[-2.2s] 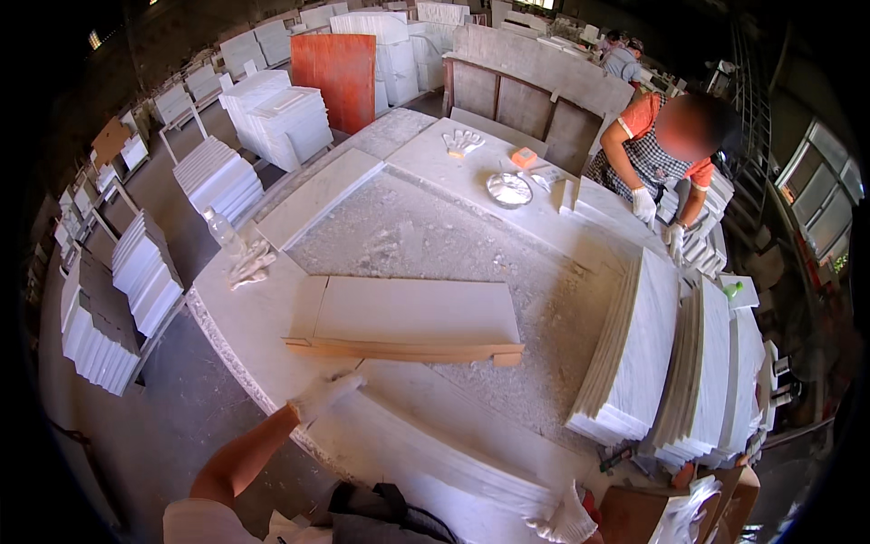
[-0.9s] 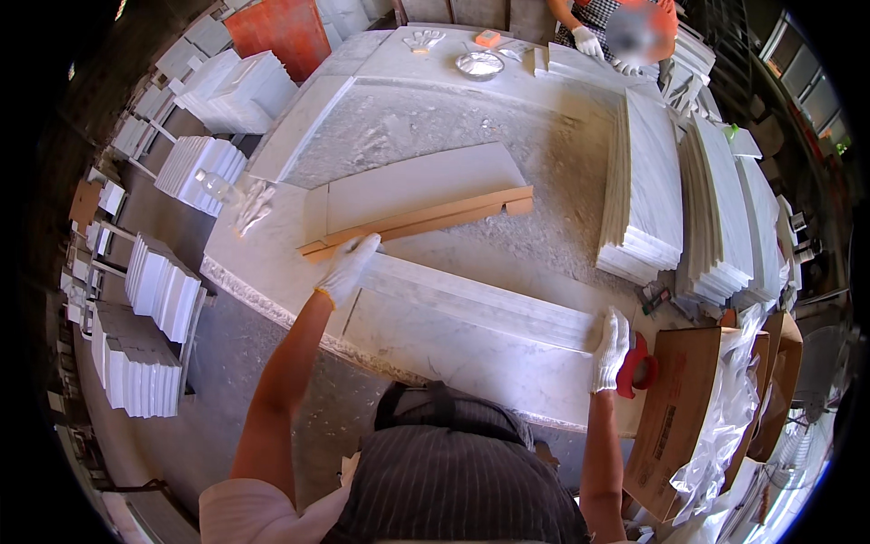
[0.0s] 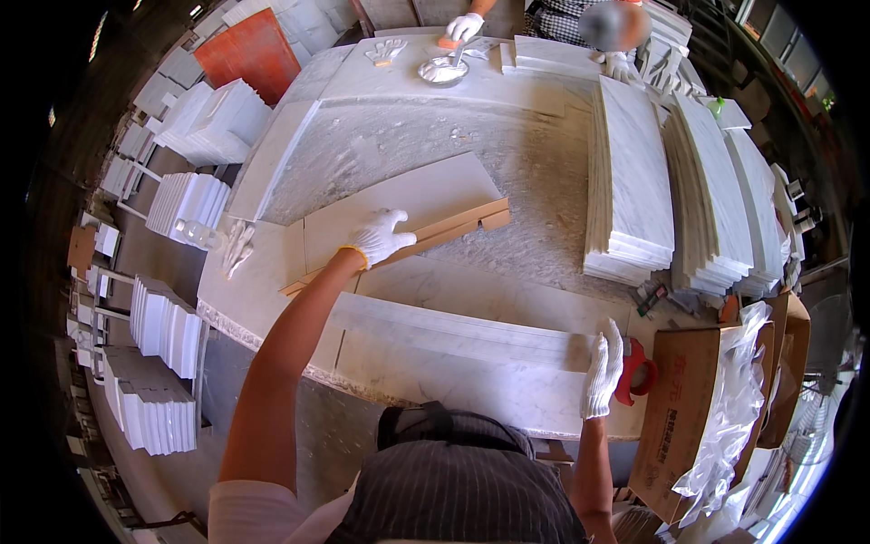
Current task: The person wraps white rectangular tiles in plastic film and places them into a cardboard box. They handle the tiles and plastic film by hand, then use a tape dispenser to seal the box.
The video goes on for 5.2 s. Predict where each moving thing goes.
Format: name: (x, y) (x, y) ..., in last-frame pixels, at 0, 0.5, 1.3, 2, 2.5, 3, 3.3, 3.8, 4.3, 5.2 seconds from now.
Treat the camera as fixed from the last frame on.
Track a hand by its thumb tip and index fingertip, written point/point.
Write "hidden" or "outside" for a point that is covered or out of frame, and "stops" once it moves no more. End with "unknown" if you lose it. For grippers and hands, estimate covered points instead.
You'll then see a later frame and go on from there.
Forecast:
long white cardboard box: (401, 218) (438, 185) (493, 112) (434, 351) (451, 345) (463, 342) (465, 347) (461, 332) stops
left hand: (411, 238)/(400, 222) (454, 175)/(444, 175) (435, 220)/(454, 213) (307, 348)/(305, 333) (326, 320)/(322, 308) (321, 314)/(320, 302) (312, 314)/(313, 304) (315, 318)/(319, 308) (317, 319)/(321, 308) (335, 302)/(333, 297)
right hand: (602, 338)/(609, 321) (639, 308)/(628, 267) (689, 257)/(656, 226) (674, 335)/(660, 313) (642, 334)/(628, 318) (646, 344)/(629, 329) (639, 341)/(616, 328) (675, 343)/(641, 330) (640, 350)/(632, 327) (597, 348)/(597, 323)

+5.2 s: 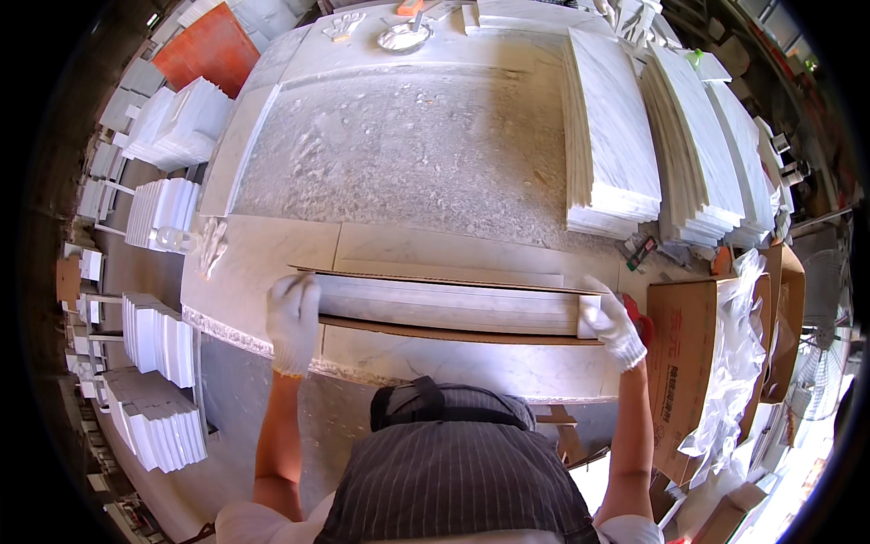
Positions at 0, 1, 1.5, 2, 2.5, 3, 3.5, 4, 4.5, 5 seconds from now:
long white cardboard box: (449, 306) (454, 307) (439, 303) (441, 309) (460, 305) (472, 307) (438, 305) (404, 296) stops
red tape dispenser: (638, 324) (638, 324) (638, 324) (638, 324) (638, 324) (624, 320) (567, 280) (430, 315) (435, 322) (397, 313)
left hand: (310, 285)/(308, 280) (397, 287)/(383, 296) (405, 267)/(396, 244) (335, 257)/(314, 245) (359, 270)/(349, 248) (359, 269)/(349, 248) (363, 266)/(352, 251) (347, 274)/(335, 245) (385, 284)/(397, 302) (265, 275)/(276, 278)
right hand: (591, 308)/(588, 281) (571, 339)/(579, 295) (431, 335)/(441, 267) (552, 354)/(562, 279) (549, 339)/(571, 279) (614, 343)/(636, 327) (572, 320)/(562, 278) (448, 345)/(449, 332) (455, 358)/(459, 335) (424, 346)/(429, 321)

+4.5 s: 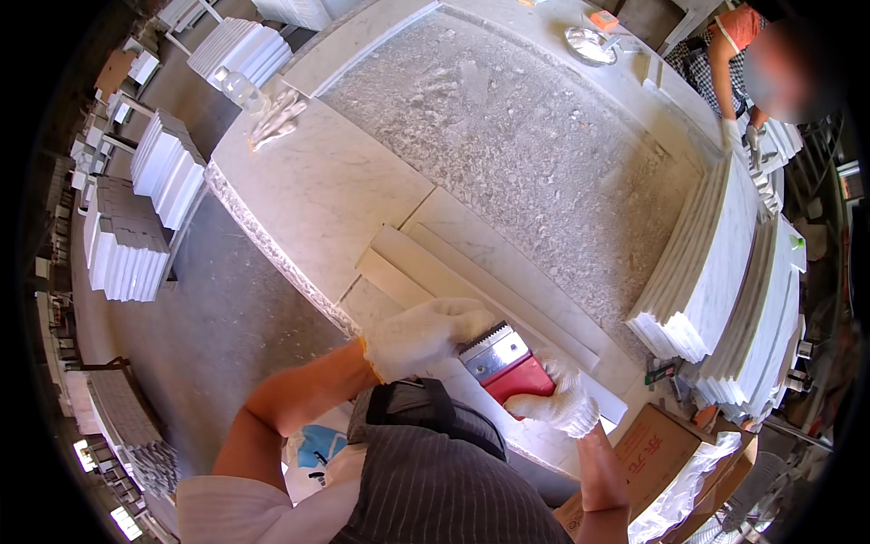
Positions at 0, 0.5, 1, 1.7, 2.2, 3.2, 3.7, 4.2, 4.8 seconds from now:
long white cardboard box: (483, 316) (483, 316) (485, 310) (485, 323) (499, 345) (504, 319) (507, 342) (477, 343) (470, 354)
red tape dispenser: (507, 369) (480, 346) (464, 330) (468, 327) (608, 433) (626, 413) (617, 430) stops
left hand: (492, 317)/(492, 341) (338, 205)/(348, 214) (386, 233)/(392, 237) (398, 309)/(437, 235) (502, 391)/(551, 338) (594, 432)/(610, 415) (413, 223)/(402, 195) (388, 236)/(391, 259) (415, 260)/(405, 277)
right hand: (504, 408)/(514, 385) (487, 388)/(497, 361) (473, 371)/(485, 343) (473, 361)/(478, 327) (613, 457)/(616, 432) (605, 424)/(616, 424) (621, 399)/(618, 376) (610, 395)/(588, 385) (602, 393)/(582, 389)

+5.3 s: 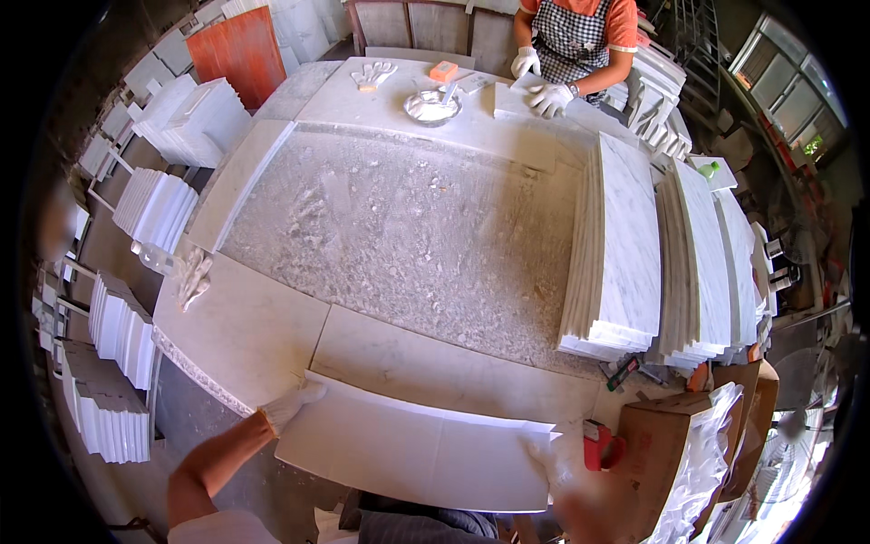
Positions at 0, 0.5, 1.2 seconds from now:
stack of white marble tiles: hidden (404, 404) (394, 441)
long white cardboard box: (415, 446) (405, 409) (397, 444)
left hand: (322, 389)/(332, 390) (279, 373)/(279, 351) (276, 430)/(259, 381)
right hand: (528, 445)/(521, 437) (540, 456)/(542, 436) (554, 479)/(545, 459)

